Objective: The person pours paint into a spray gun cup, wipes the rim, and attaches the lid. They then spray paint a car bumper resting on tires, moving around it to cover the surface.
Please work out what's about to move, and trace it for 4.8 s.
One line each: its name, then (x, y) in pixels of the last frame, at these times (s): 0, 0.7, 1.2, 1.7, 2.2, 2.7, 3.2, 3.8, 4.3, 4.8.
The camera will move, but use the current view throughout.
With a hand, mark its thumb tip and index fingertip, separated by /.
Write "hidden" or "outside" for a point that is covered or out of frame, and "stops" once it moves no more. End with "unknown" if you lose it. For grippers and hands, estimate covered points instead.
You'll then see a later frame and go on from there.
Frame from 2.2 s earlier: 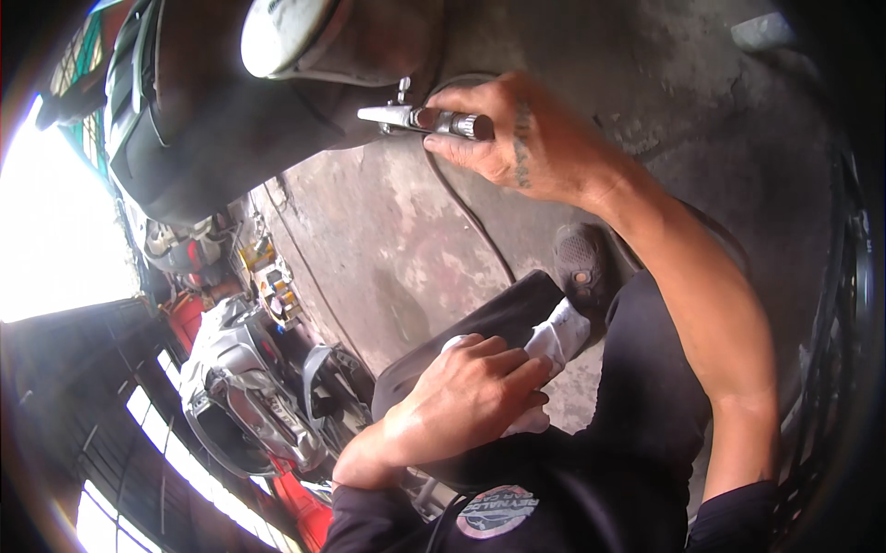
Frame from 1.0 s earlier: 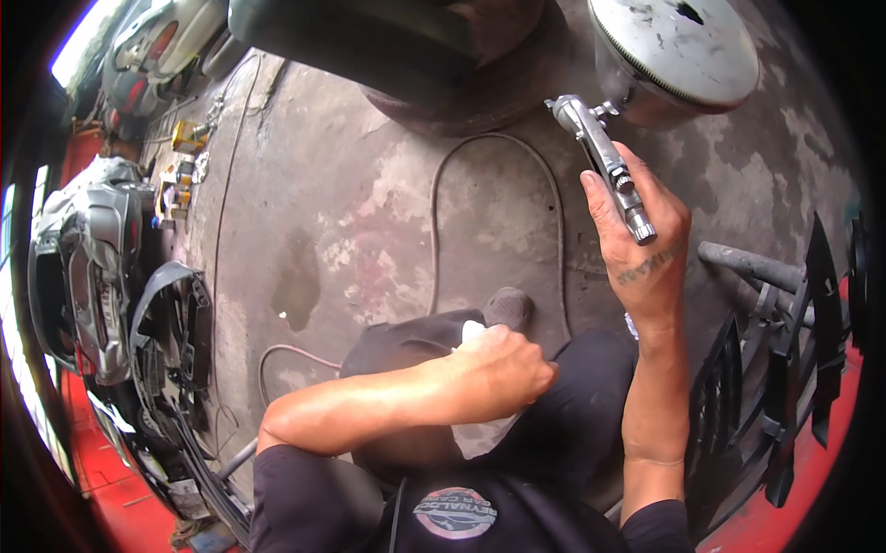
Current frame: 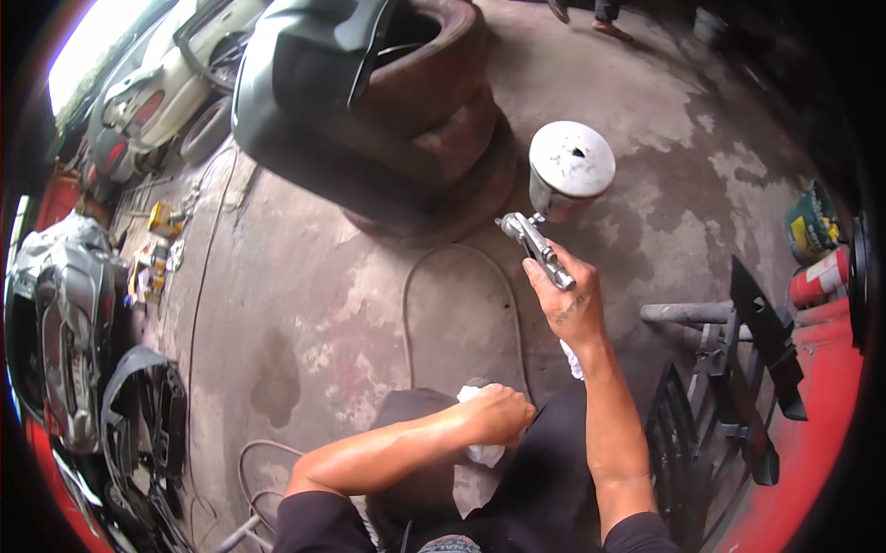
metal spray gun with paint cup: (550, 210) hidden hidden hidden hidden outside outside outside outside outside
white rag: (479, 422) (458, 474) (477, 320) (553, 74) outside outside outside outside stops
left hand: (511, 440)/(507, 427) (425, 474)/(426, 455) (433, 297)/(432, 292) (540, 64)/(535, 82) outside outside outside outside stops
right hand: (530, 264)/(537, 247) outside unknown

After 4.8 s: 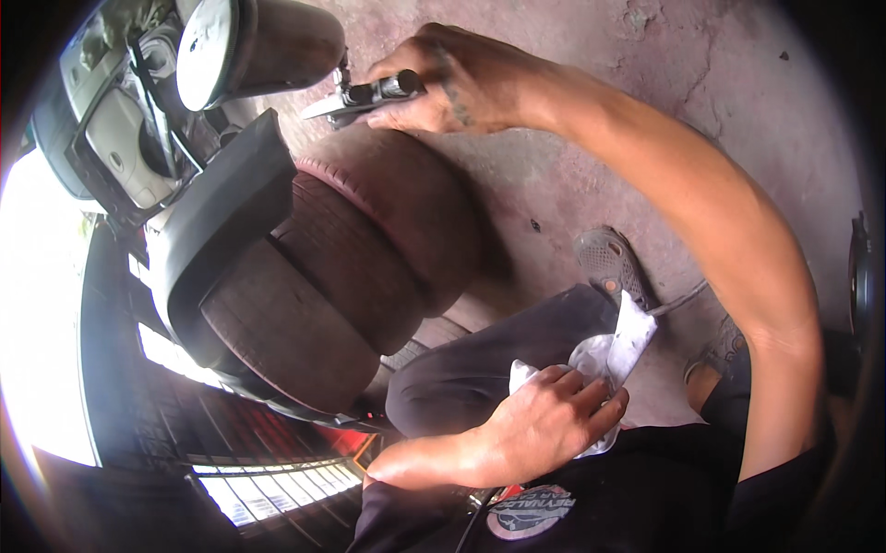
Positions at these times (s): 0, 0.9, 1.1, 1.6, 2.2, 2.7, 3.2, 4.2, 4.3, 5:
metal spray gun with paint cup: (312, 62) (300, 96) (274, 64) (300, 92) (292, 37) (288, 41) (325, 116) (279, 205) (262, 219) (173, 427)
white rag: (604, 362) (612, 367) (611, 369) (615, 373) (616, 372) (622, 378) (629, 379) (645, 440) (646, 450) (516, 543)
left hand: (584, 425)/(619, 389) (598, 439)/(633, 404) (600, 441)/(632, 406) (601, 445)/(628, 413) (606, 444)/(629, 414) (599, 459)/(628, 424) (612, 454)/(635, 425) (656, 444)/(660, 426) (652, 452)/(657, 432) (507, 550)/(514, 534)
right hand: (374, 121)/(375, 104) (402, 148)/(384, 120) (365, 118)/(377, 105) (396, 146)/(384, 120) (338, 87)/(346, 76) (342, 94)/(344, 74) (424, 165)/(399, 135) (344, 300)/(331, 253) (331, 318)/(325, 268) (249, 464)/(281, 467)

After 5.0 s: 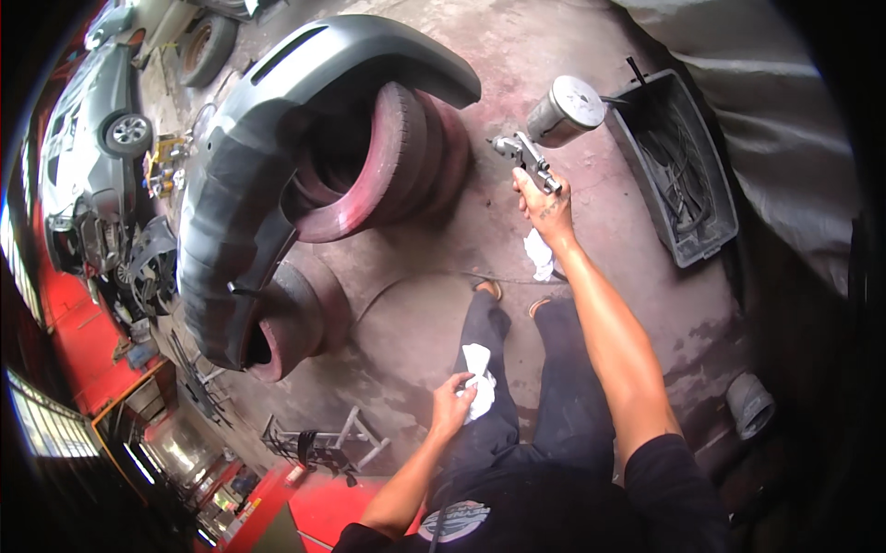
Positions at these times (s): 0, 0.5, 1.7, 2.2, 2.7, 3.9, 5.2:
metal spray gun with paint cup: (544, 134) (531, 145) (421, 144) (548, 134) (514, 129) (394, 129) (294, 297)
white rag: (478, 380) (440, 364) (416, 373) (421, 380) (422, 382) (430, 382) (354, 416)
left hand: (472, 389)/(470, 378) (432, 367)/(434, 358) (410, 358)/(412, 348) (413, 369)/(415, 362) (415, 367)/(416, 363) (423, 374)/(426, 369) (347, 419)/(349, 409)
right hand: (516, 172)/(520, 185) (496, 174)/(497, 190) (403, 208)/(416, 192) (506, 161)/(512, 169) (481, 159)/(485, 173) (379, 196)/(391, 172) (303, 330)/(317, 326)

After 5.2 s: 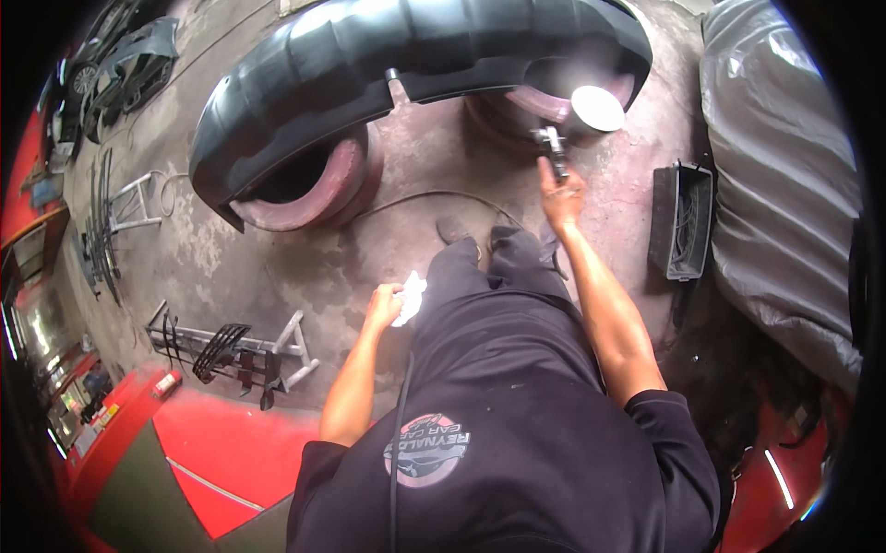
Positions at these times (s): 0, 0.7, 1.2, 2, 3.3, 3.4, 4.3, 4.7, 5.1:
metal spray gun with paint cup: (570, 133) (559, 126) (503, 135) (249, 214) (312, 150) (270, 175) (207, 210) (185, 188) (196, 215)
white rag: (410, 297) (410, 295) (350, 301) (316, 309) (308, 315) (304, 325) (312, 335) (319, 343) (323, 348)
left hand: (401, 298)/(400, 287) (422, 299)/(403, 287) (348, 309)/(340, 297) (313, 315)/(312, 303) (306, 319)/(306, 308) (303, 328)/(303, 317) (312, 337)/(311, 329) (317, 346)/(317, 338) (324, 355)/(323, 347)
right hand: (540, 161)/(548, 167) (535, 161)/(542, 158) (472, 171)/(482, 180) (261, 247)/(260, 231) (307, 192)/(320, 188) (276, 214)/(283, 205) (223, 234)/(224, 221) (201, 213)/(204, 200) (212, 233)/(211, 221)

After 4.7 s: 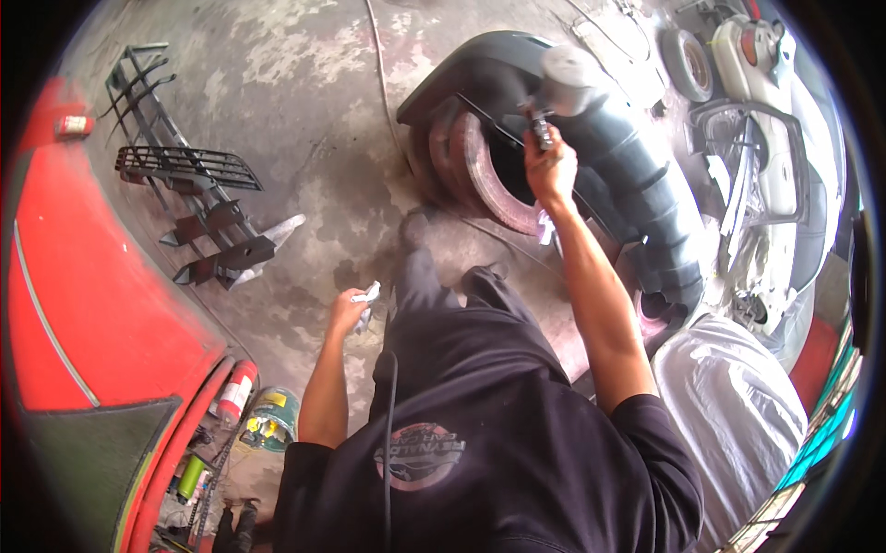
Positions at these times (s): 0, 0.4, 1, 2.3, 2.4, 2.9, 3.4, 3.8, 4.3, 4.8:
metal spray gun with paint cup: (554, 101) (476, 93) (448, 92) (592, 170) (621, 203) (676, 338) (614, 232) (641, 293) (598, 239) (581, 223)
white rag: (367, 301) (375, 313) (369, 336) (361, 249) (374, 247) (455, 269) (630, 464) (637, 513) (575, 547) (571, 517)
left hand: (366, 304)/(365, 294) (373, 322)/(372, 311) (370, 332)/(369, 323) (365, 248)/(367, 237) (378, 248)/(380, 237) (457, 267)/(453, 264) (650, 501)/(647, 477) outside outside outside
right hand: (527, 132)/(539, 128) (466, 128)/(476, 117) (441, 129)/(450, 122) (558, 191)/(567, 185) (589, 215)/(593, 213) (662, 321)/(659, 323) (584, 251)/(589, 242) (615, 294)/(613, 296) (564, 256)/(569, 253) (549, 252)/(553, 249)

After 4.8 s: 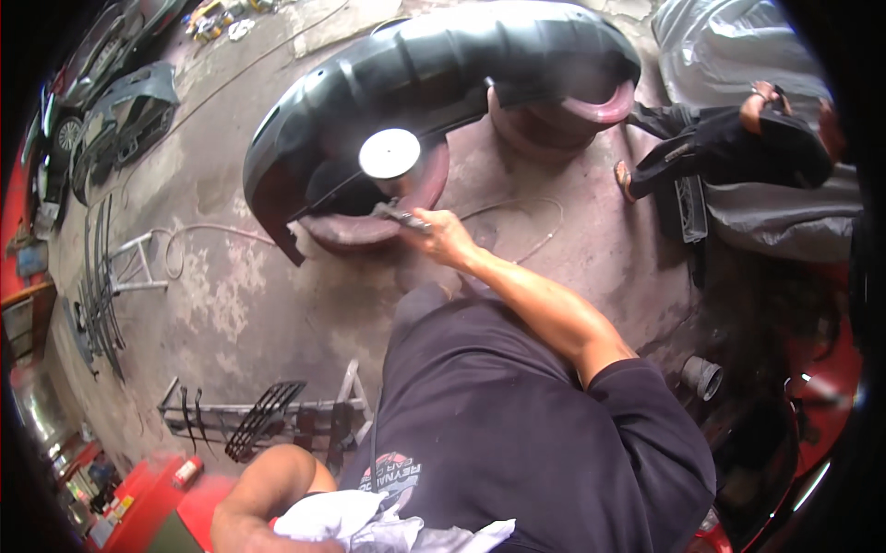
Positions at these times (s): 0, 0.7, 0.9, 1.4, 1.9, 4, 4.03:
metal spray gun with paint cup: (395, 184) (614, 101) (568, 94) (635, 74) (515, 67) (614, 43) (612, 44)
white rag: (381, 525) (474, 286) (474, 238) (445, 274) (434, 261) (525, 225) (525, 222)
left hand: outside (441, 316)/(434, 246) (469, 238)/(460, 208) (445, 273)/(443, 263) (437, 256)/(431, 247) (536, 214)/(524, 211) (534, 212)/(523, 209)
right hand: (406, 231)/(409, 224) (585, 118)/(588, 117) (555, 126)/(556, 118) (612, 89)/(612, 89) (514, 108)/(514, 98) (621, 71)/(617, 67) (622, 72)/(617, 67)

